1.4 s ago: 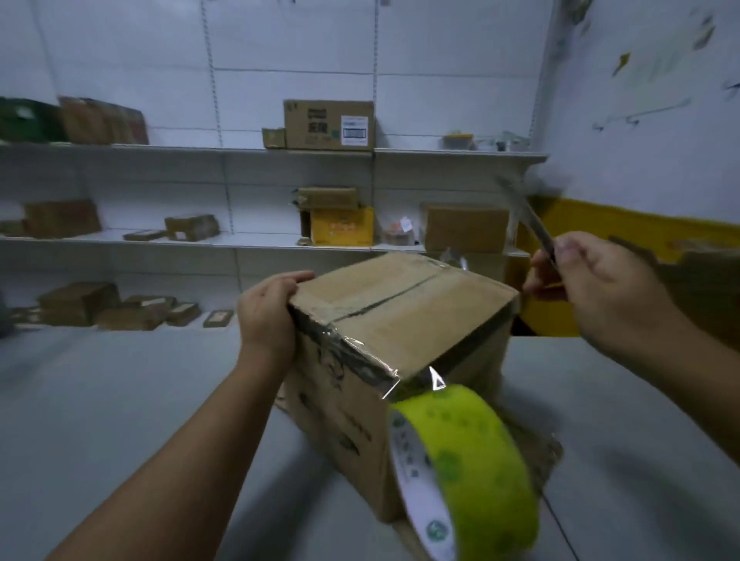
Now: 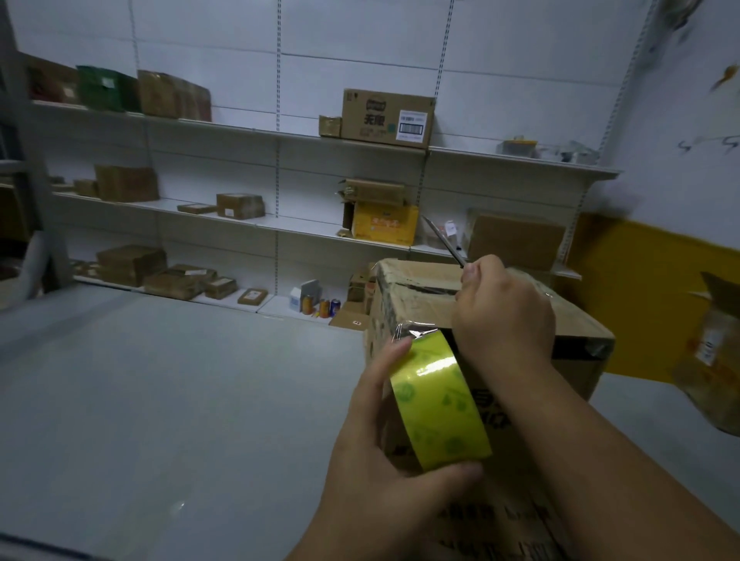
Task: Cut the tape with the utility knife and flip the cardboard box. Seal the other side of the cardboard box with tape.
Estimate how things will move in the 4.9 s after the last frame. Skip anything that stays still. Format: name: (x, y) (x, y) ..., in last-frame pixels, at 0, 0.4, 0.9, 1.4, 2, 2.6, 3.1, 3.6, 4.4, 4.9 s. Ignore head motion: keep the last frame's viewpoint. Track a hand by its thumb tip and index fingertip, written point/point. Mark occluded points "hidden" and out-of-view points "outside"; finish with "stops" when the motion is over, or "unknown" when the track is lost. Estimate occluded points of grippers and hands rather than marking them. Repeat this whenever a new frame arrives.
yellow-green tape roll: (439, 401) (438, 442) (438, 433) (432, 448) (453, 484) (449, 487) (444, 494) (381, 443) (302, 499) (302, 499)
slim utility knife: (458, 256) (463, 254) (459, 247) (536, 377) (404, 277) (596, 415) (592, 497) (592, 497) (592, 497) (550, 504)
left hand: (490, 488)/(425, 344) (488, 537)/(427, 381) (476, 505)/(427, 383) (466, 528)/(421, 400) (474, 531)/(434, 409) (487, 560)/(449, 417) (430, 433)/(407, 416) (341, 387)/(327, 361) (144, 479)/(114, 443) (274, 385)/(278, 382)
right hand: (475, 261)/(474, 276) (480, 258)/(478, 272) (473, 249)/(445, 265) (497, 369)/(528, 391) (377, 296)/(408, 287) (597, 425)/(592, 454) outside/(442, 505) (424, 479)/(394, 455) (406, 420)/(404, 440) (537, 495)/(519, 492)

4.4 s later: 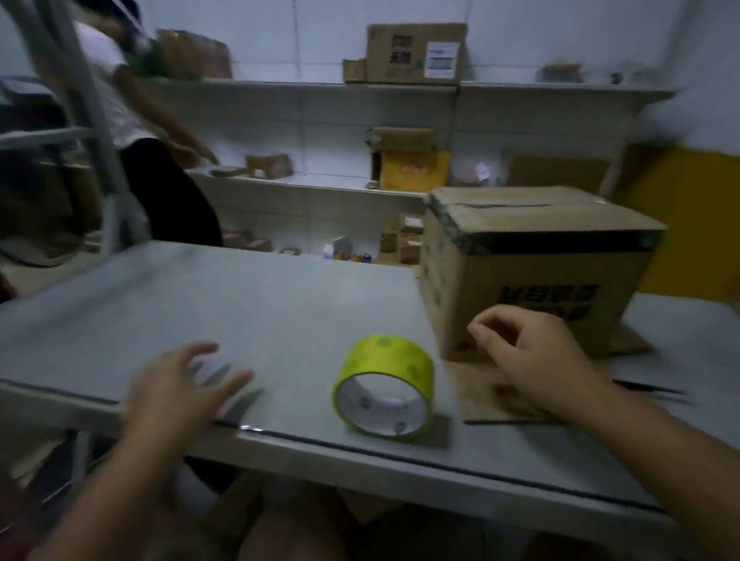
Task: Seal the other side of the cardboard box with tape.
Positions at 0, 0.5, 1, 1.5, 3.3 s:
brown cardboard box with black print: (534, 272) (534, 272) (534, 272) (525, 280) outside
slim utility knife: (634, 386) (600, 387) (359, 325) (366, 330) hidden
left hand: (254, 375)/(226, 351) (350, 299)/(353, 296) (270, 296)/(278, 296) (439, 196)/(442, 203) outside
right hand: (469, 321)/(467, 337) (587, 383)/(570, 382) (348, 324)/(337, 325) (519, 170)/(503, 163) outside

